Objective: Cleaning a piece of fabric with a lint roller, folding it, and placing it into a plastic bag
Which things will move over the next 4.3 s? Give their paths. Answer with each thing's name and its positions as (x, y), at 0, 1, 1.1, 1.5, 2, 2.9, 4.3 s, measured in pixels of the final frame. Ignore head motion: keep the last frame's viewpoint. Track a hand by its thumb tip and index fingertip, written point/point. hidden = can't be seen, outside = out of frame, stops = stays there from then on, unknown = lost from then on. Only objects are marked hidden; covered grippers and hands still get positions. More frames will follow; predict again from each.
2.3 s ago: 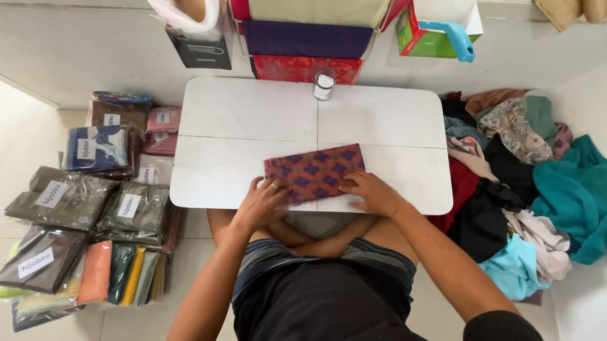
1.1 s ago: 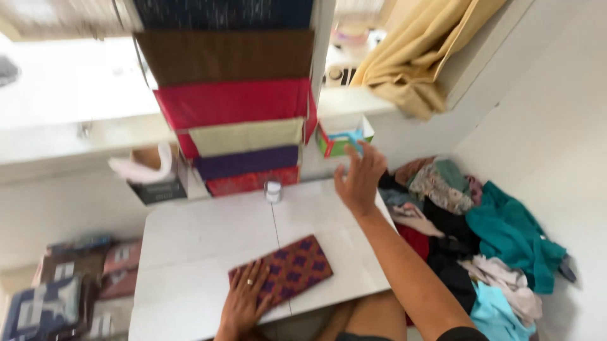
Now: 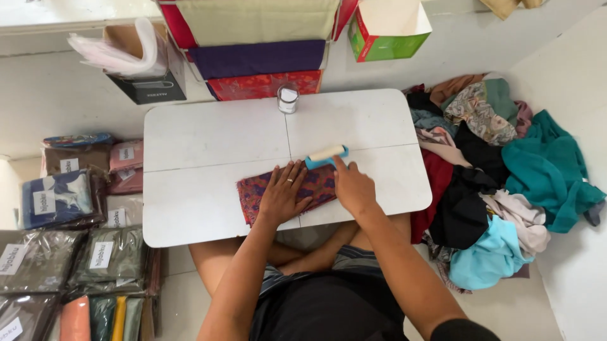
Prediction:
blue lint roller: (330, 161) (339, 181) (331, 163) (341, 185) (332, 172) (318, 199) (324, 171)
left hand: (312, 199)/(306, 167) (316, 204)/(305, 169) (316, 203)/(304, 167) (313, 204)/(304, 167) (312, 203)/(302, 166) (286, 211)/(276, 175) (260, 213)/(254, 189)
right hand: (337, 172)/(335, 159) (345, 185)/(343, 175) (339, 171)/(337, 159) (349, 191)/(347, 180) (345, 186)/(340, 171) (322, 207)/(322, 194) (340, 169)/(324, 165)

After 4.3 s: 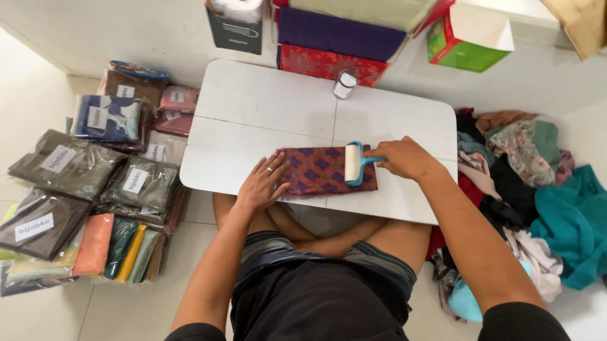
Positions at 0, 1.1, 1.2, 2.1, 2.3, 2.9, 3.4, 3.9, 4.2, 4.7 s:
blue lint roller: (362, 162) (360, 168) (363, 172) (303, 176) (343, 174) (444, 103) (483, 41) (486, 46) stops
left hand: (290, 186)/(290, 162) (286, 179)/(283, 153) (287, 179)/(284, 153) (281, 175)/(285, 153) (288, 180)/(288, 158) (280, 183)/(280, 157) (289, 189)/(275, 157) (290, 187)/(284, 154) (302, 162)/(295, 145) (353, 167)/(341, 143)
right hand: (380, 163)/(365, 156) (381, 171)/(366, 166) (383, 176)/(368, 170) (326, 180)/(309, 172) (365, 180)/(351, 169) (459, 139)/(466, 106) (487, 63)/(498, 35) (363, 154)/(381, 144) (355, 174)/(362, 171) (373, 175)/(376, 171)

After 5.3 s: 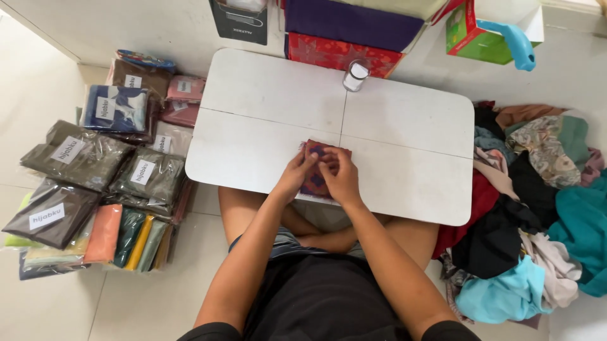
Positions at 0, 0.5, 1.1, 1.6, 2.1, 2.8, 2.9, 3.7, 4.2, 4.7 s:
rust and purple patterned fabric: (323, 170) (319, 175) (333, 155) (330, 167) (330, 159) (331, 161) (331, 162) (333, 160) (336, 164) (333, 159)
blue lint roller: (508, 37) (508, 37) (508, 37) (497, 40) (359, 174) (348, 144) (345, 133) (323, 147) (313, 151) (382, 139)
left hand: (316, 154)/(314, 147) (318, 172)/(325, 150) (324, 165)/(320, 139) (318, 177)/(311, 156) (318, 182)/(312, 151) (316, 181)/(309, 150) (316, 180)/(309, 149) (313, 180)/(302, 143) (300, 169)/(297, 154) (314, 172)/(315, 152)
right hand: (320, 165)/(325, 152) (316, 175)/(322, 147) (344, 143)/(343, 109) (506, 43)/(539, 14) (373, 188)/(369, 171) (360, 156)/(360, 142) (357, 149)/(355, 134) (346, 146)/(329, 142) (335, 148)/(318, 146) (407, 144)/(390, 135)

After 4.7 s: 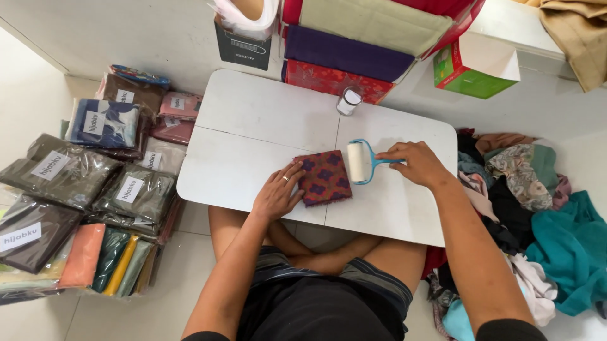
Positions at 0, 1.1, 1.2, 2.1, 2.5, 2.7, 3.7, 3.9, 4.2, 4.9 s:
blue lint roller: (368, 161) (342, 188) (356, 186) (317, 192) (308, 169) (320, 204) (342, 215) (348, 200) (322, 164) (477, 68)
left hand: (303, 190)/(305, 171) (305, 195)/(300, 171) (306, 198)/(301, 171) (279, 183)/(290, 165) (277, 183)/(282, 158) (281, 183)/(289, 162) (290, 184)/(299, 168) (293, 188)/(304, 175) (291, 184)/(299, 173) (316, 177)/(305, 144)
right hand: (391, 166)/(376, 157) (364, 198)/(351, 184) (371, 204)/(365, 187) (326, 215)/(322, 196) (310, 193)/(312, 173) (324, 228)/(324, 208) (349, 238)/(346, 218) (362, 219)/(356, 203) (331, 181)/(327, 166) (492, 82)/(508, 68)

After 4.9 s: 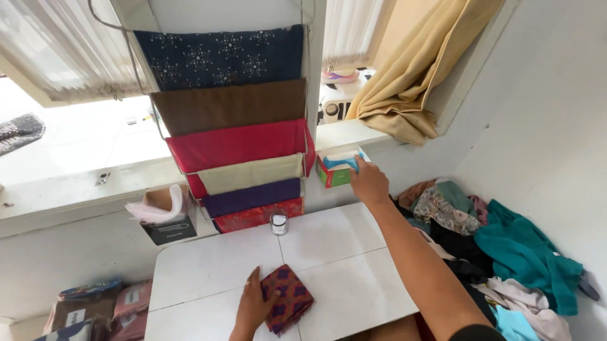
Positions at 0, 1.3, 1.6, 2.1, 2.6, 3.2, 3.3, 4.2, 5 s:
blue lint roller: (343, 163) (352, 165) (352, 165) (352, 165) (346, 167) (300, 288) (292, 272) (316, 306) (284, 308)
left hand: (277, 294)/(257, 268) (291, 326)/(277, 320) (281, 322)/(274, 291) (286, 325)/(267, 288) (288, 332)/(276, 303) (288, 327)/(268, 289) (287, 326)/(266, 289) (283, 322)/(268, 290) (252, 311)/(258, 290)
right hand: (352, 170)/(358, 158) (306, 308)/(295, 305) (294, 313)/(287, 292) (308, 259)/(317, 277) (353, 173)/(355, 149) (311, 301)/(308, 285) (304, 284)/(300, 269) (332, 311)/(324, 299) (305, 303)/(288, 303)

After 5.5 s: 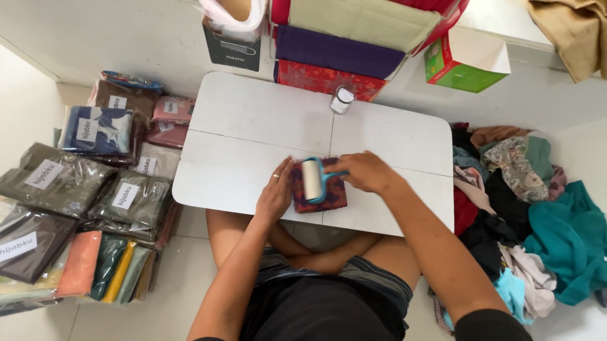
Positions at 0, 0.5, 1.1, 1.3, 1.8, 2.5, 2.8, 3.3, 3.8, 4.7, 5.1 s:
blue lint roller: (320, 179) (313, 178) (334, 165) (344, 197) (503, 45) (496, 69) stops
clear plastic bag: hidden hidden hidden hidden hidden hidden hidden (250, 19) (245, 9) (355, 159) (355, 200)
left hand: (285, 182)/(292, 162) (290, 183)/(301, 163) (303, 194)/(304, 166) (303, 196)/(303, 168) (303, 198)/(300, 170) (308, 192)/(304, 168) (310, 192)/(305, 168) (311, 194)/(307, 171) (309, 192)/(306, 167) (306, 187)/(308, 171) (324, 186)/(323, 163)
right hand: (344, 179)/(326, 173) (335, 179)/(318, 170) (344, 186)/(342, 167) (353, 210)/(352, 199) (502, 71)/(516, 50) (318, 198)/(312, 185) (295, 55)/(291, 40) outside outside (390, 130)/(389, 129) (383, 182)/(379, 175)

